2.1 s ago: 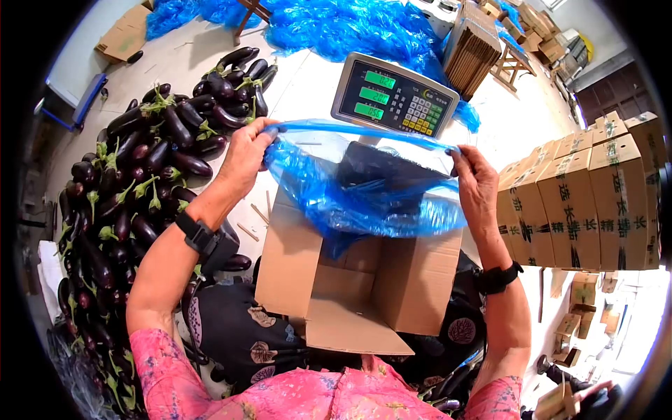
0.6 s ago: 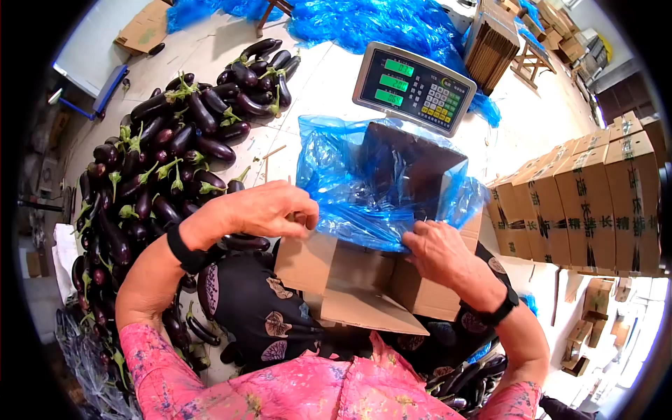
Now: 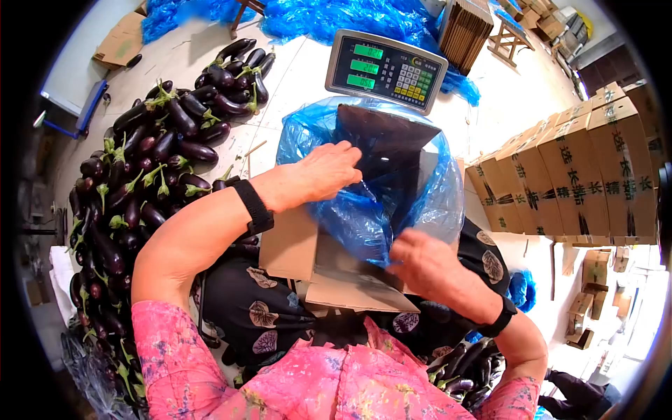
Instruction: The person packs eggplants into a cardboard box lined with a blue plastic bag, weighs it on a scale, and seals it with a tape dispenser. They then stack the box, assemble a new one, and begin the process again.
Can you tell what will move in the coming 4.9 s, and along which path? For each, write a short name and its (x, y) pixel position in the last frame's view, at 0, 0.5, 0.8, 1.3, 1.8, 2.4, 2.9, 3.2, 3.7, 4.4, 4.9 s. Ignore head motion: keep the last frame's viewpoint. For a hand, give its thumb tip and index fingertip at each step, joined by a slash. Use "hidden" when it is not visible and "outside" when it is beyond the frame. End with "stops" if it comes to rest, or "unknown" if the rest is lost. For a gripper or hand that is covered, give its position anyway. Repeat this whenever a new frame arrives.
blue plastic liner bag: (373, 184) (375, 184) (374, 181) (371, 178) (361, 222) (352, 225) (356, 218) (353, 210) (338, 213) (346, 219) (343, 217)
open cardboard box: (362, 215) (362, 215) (362, 215) (362, 215) (362, 215) (362, 215) (366, 218) (379, 198) (366, 199) (352, 208) (364, 204)
left hand: (342, 180)/(346, 179) (352, 179)/(374, 159) (345, 177)/(364, 166) (349, 165)/(356, 159) (258, 253)/(258, 243) (244, 281)/(246, 276) (265, 239)/(269, 232) (273, 257)/(275, 252) (263, 269)/(267, 267) (261, 263)/(271, 255) (262, 271)/(268, 267)
right hand: (394, 267)/(400, 253) (371, 194)/(374, 194) (378, 187)/(387, 177) (373, 189)/(376, 183) (388, 299)/(388, 286) (370, 341)/(368, 335) (409, 323)/(409, 310) (465, 254)/(455, 252) (457, 239)/(457, 235) (456, 289)/(456, 285) (447, 230)/(442, 230)

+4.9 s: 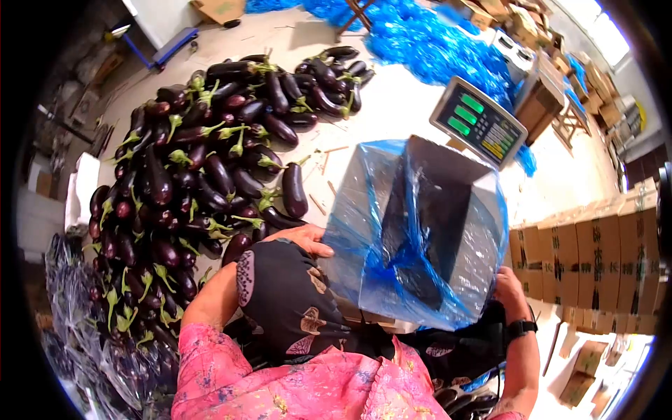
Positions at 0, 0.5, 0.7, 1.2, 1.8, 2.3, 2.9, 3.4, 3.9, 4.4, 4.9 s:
blue plastic liner bag: (415, 233) (420, 228) (425, 233) (429, 244) (433, 253) stops
open cardboard box: (418, 233) (439, 231) (438, 247) stops
dark eggplant with long stem: hidden hidden hidden (366, 71) (366, 71) (366, 71) (366, 71) (366, 71) (366, 71) (366, 71) (397, 115)
curved purple eggplant: hidden (344, 53) (344, 53) (344, 53) (344, 53) (344, 53) (344, 53) (344, 53) (344, 53) (344, 53) (366, 99)
glossy purple eggplant: hidden hidden hidden hidden hidden (329, 41) (329, 41) (329, 41) (322, 64) (334, 53) (343, 80)
short plump eggplant: hidden hidden hidden hidden hidden (350, 45) (353, 62) (344, 69) (344, 69) (344, 69) (348, 108)
large purple eggplant: hidden hidden hidden (356, 69) (356, 69) (356, 69) (360, 76) (345, 87) (345, 87) (345, 87) (356, 137)
dark purple eggplant: hidden hidden hidden (355, 98) (355, 98) (355, 98) (355, 107) (332, 174) (331, 186) stops
long dark eggplant: hidden hidden hidden (330, 101) (330, 110) (331, 143) (311, 162) stops
plump dark eggplant: hidden hidden (305, 62) (323, 58) (327, 68) (335, 99) (329, 115) hidden hidden hidden hidden
left hand: (335, 254)/(337, 253) (340, 252)/(329, 244) (337, 191)/(332, 199) (333, 80)/(323, 70) (331, 92)/(332, 77) (348, 83)/(349, 75) (354, 84)/(354, 66) (330, 106)/(339, 99) (324, 70)/(311, 73) (335, 66)/(327, 56) (331, 94)/(340, 79)
right hand: (489, 273)/(484, 272) (421, 240)/(428, 226) (391, 213)/(394, 204) unknown

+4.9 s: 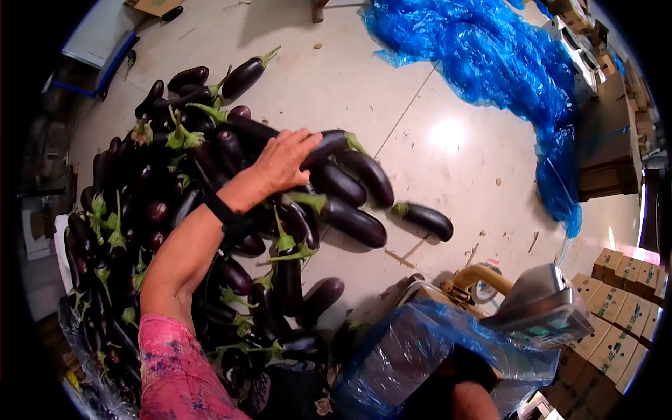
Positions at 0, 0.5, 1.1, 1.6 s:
dark eggplant with long stem: (425, 220) (430, 262) (429, 251) (371, 363)
curved purple eggplant: (371, 175) (329, 175) (329, 175) hidden
glossy purple eggplant: (321, 146) (268, 273) (238, 320) hidden
short plump eggplant: (338, 183) (360, 257) stops
large purple eggplant: (354, 222) (360, 273) stops
left hand: (302, 170)/(317, 134) (248, 299)/(267, 263) (404, 256)/(411, 237) (357, 374)/(367, 331)

